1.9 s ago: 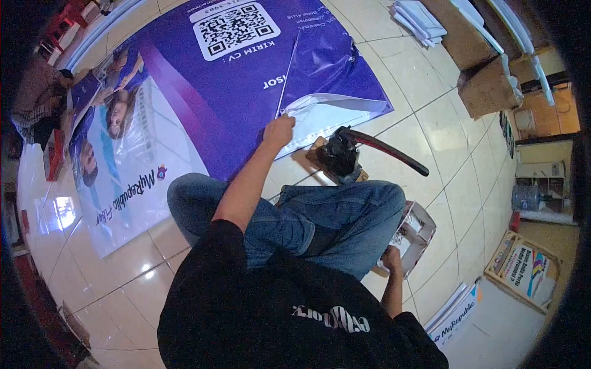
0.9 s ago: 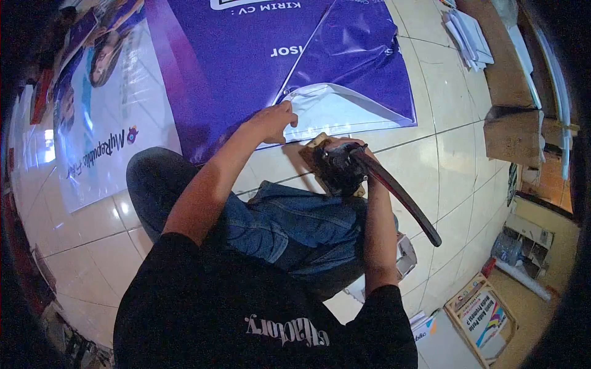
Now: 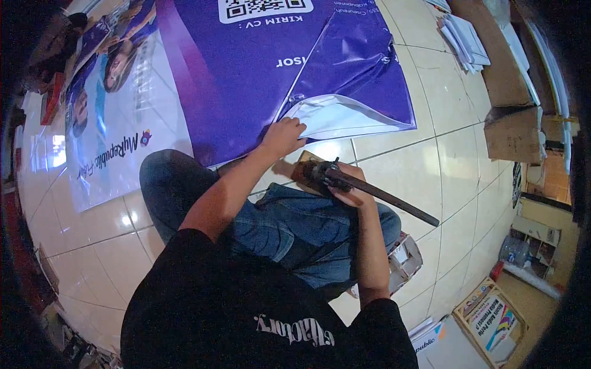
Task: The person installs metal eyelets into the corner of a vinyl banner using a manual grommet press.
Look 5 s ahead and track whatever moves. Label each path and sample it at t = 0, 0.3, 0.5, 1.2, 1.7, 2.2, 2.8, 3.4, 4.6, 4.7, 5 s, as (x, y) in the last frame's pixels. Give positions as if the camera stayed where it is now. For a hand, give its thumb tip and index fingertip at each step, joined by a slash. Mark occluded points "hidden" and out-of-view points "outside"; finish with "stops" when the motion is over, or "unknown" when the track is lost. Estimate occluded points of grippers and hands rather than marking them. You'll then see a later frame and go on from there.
manual grommet press: (325, 175) (327, 177) (327, 177) (327, 177) (324, 175) (341, 150) (335, 134) (335, 133) (334, 138) stops
purple and white vinyl banner stack: (220, 74) (226, 73) (227, 73) (227, 72) (227, 74) (219, 75) (211, 79) stops
left hand: (303, 139)/(301, 131) (312, 129)/(306, 126) (310, 131)/(305, 126) (300, 103)/(294, 100) (303, 145)/(310, 138) (304, 140)/(310, 133) (306, 139)/(312, 132) (310, 132)/(313, 132) (312, 137)/(313, 132) stops
right hand: (327, 189)/(327, 172) (329, 155)/(323, 141) (322, 145)/(314, 131) (330, 148)/(323, 141) (328, 189)/(327, 167) (337, 152)/(342, 151) (327, 136)/(333, 135) (328, 135)/(332, 134) (398, 248)/(399, 242) (399, 250)/(400, 245) (401, 247)/(403, 249)

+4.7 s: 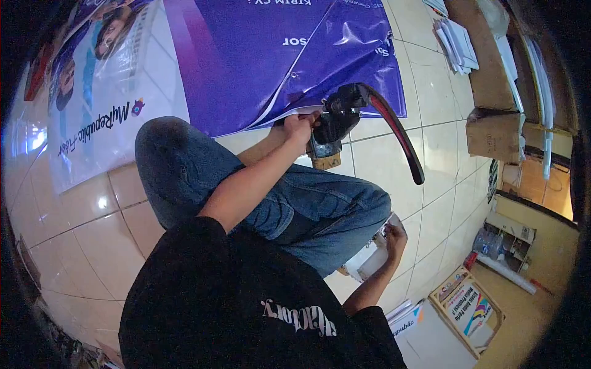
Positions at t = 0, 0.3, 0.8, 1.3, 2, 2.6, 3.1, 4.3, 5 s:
left hand: (317, 116)/(315, 110) (317, 113)/(314, 110) (313, 117)/(313, 111) (316, 118)/(311, 114) (316, 116)/(314, 115) (316, 113)/(317, 113) (317, 112)/(318, 111) (407, 135)/(414, 111) (419, 116)/(413, 100)
right hand: (387, 229)/(388, 224) (390, 226)/(391, 227) (404, 206)/(406, 204) (337, 105)/(336, 99) (342, 107)/(340, 100) (339, 109)/(339, 100) (402, 141)/(394, 147) (401, 158)/(401, 153) (369, 138)/(368, 121)

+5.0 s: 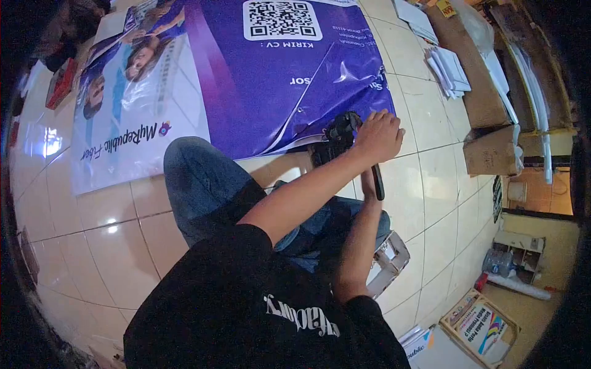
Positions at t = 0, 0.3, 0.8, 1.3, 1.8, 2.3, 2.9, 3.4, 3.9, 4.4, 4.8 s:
manual grommet press: (341, 136) (338, 137) (345, 168) (344, 167) (345, 168) (345, 170) (345, 170) (345, 170) (345, 170) (345, 166) (341, 172)
purple and white vinyl banner stack: (234, 81) (246, 80) stops
left hand: (399, 132)/(394, 121) (319, 131)/(323, 110) (312, 152)/(317, 142) (339, 135)/(346, 127) (306, 91)/(299, 96) (313, 151)/(319, 140) (310, 153)/(309, 151) (311, 156)/(316, 151) (311, 150)/(315, 147) (311, 152)/(312, 149) (315, 144)/(314, 139)
right hand: (362, 158)/(361, 144) (334, 144)/(335, 138) (351, 182)/(349, 170) (348, 180)/(345, 169) (348, 180)/(347, 165) (395, 204)/(396, 198) (359, 266)/(360, 266) (387, 185)/(385, 182) (343, 158)/(337, 158) (344, 175)/(349, 162) (340, 182)/(342, 165)

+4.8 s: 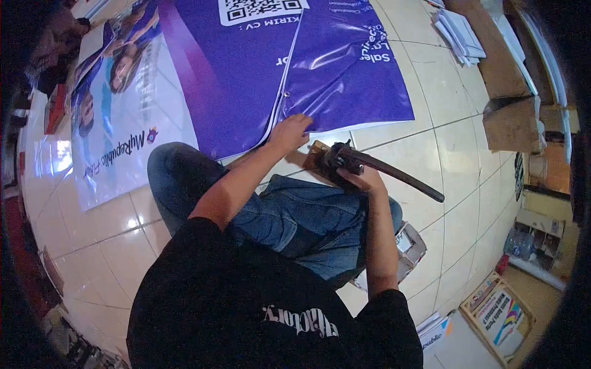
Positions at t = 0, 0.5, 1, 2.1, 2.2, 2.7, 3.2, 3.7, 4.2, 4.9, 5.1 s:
manual grommet press: (340, 162) (341, 139) (335, 127) (334, 132) stops
purple and white vinyl banner stack: (222, 74) (215, 71) (211, 73) (205, 78) (201, 78) (196, 74) (201, 75) (182, 82) (192, 79) (217, 72) (215, 73)
right hand: (338, 175)/(340, 153) (335, 143)/(340, 134) (329, 128)/(333, 126) (397, 222)/(398, 222) (399, 223)/(401, 223) (402, 229)/(403, 223) (382, 156)/(383, 150) (348, 114)/(341, 114) (340, 112)/(335, 113) stops

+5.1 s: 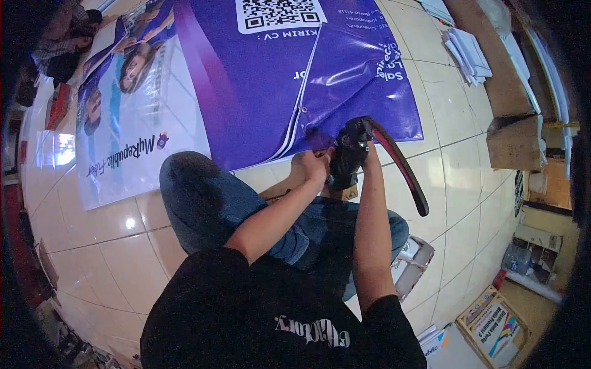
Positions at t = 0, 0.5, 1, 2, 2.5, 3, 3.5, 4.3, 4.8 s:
manual grommet press: (351, 149) (351, 149) (350, 153) (352, 150) (351, 146) (350, 145) (343, 154) (366, 180) (366, 180)
purple and white vinyl banner stack: (237, 84) (233, 85) (236, 83) (206, 86) (206, 86) (206, 86) (253, 78) (247, 83) (244, 81)
left hand: (325, 153)/(322, 147) (328, 153)/(325, 147) (331, 148)/(327, 149) (391, 206)/(395, 197) (421, 166)/(427, 137) (420, 155)/(417, 127) (322, 156)/(328, 140) (325, 145)/(331, 134) (340, 124)/(336, 124)
right hand: (356, 132)/(351, 128) (358, 134)/(354, 131) (395, 178)/(395, 178) (388, 193)/(385, 184) (427, 188)/(437, 183) (393, 181)/(390, 171) (360, 163)/(363, 144) (391, 282)/(386, 281) (368, 278)/(367, 276)

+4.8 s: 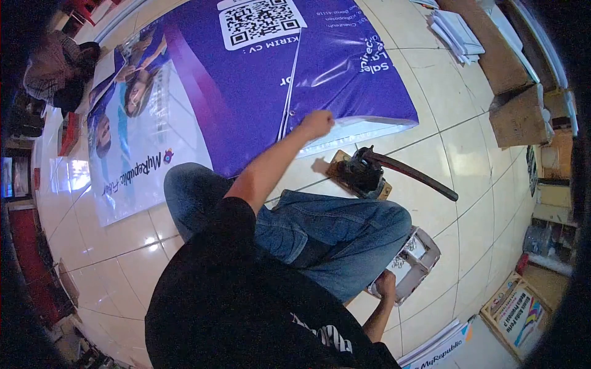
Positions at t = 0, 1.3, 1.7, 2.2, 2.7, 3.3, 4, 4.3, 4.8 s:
left hand: (329, 121)/(325, 122) (316, 154)/(316, 150) (317, 154)/(315, 142) (320, 152)/(315, 148) (317, 147)/(316, 145) (313, 148)/(311, 142) (343, 134)/(341, 132) (331, 148)/(333, 137) (317, 151)/(316, 146)
right hand: (376, 273)/(376, 271) (380, 168)/(369, 153) (359, 178)/(361, 161) (360, 180)/(364, 162) (359, 179)/(364, 162) (355, 179)/(358, 163) (364, 174)/(356, 158) (346, 146)/(340, 138) (353, 150)/(348, 143)

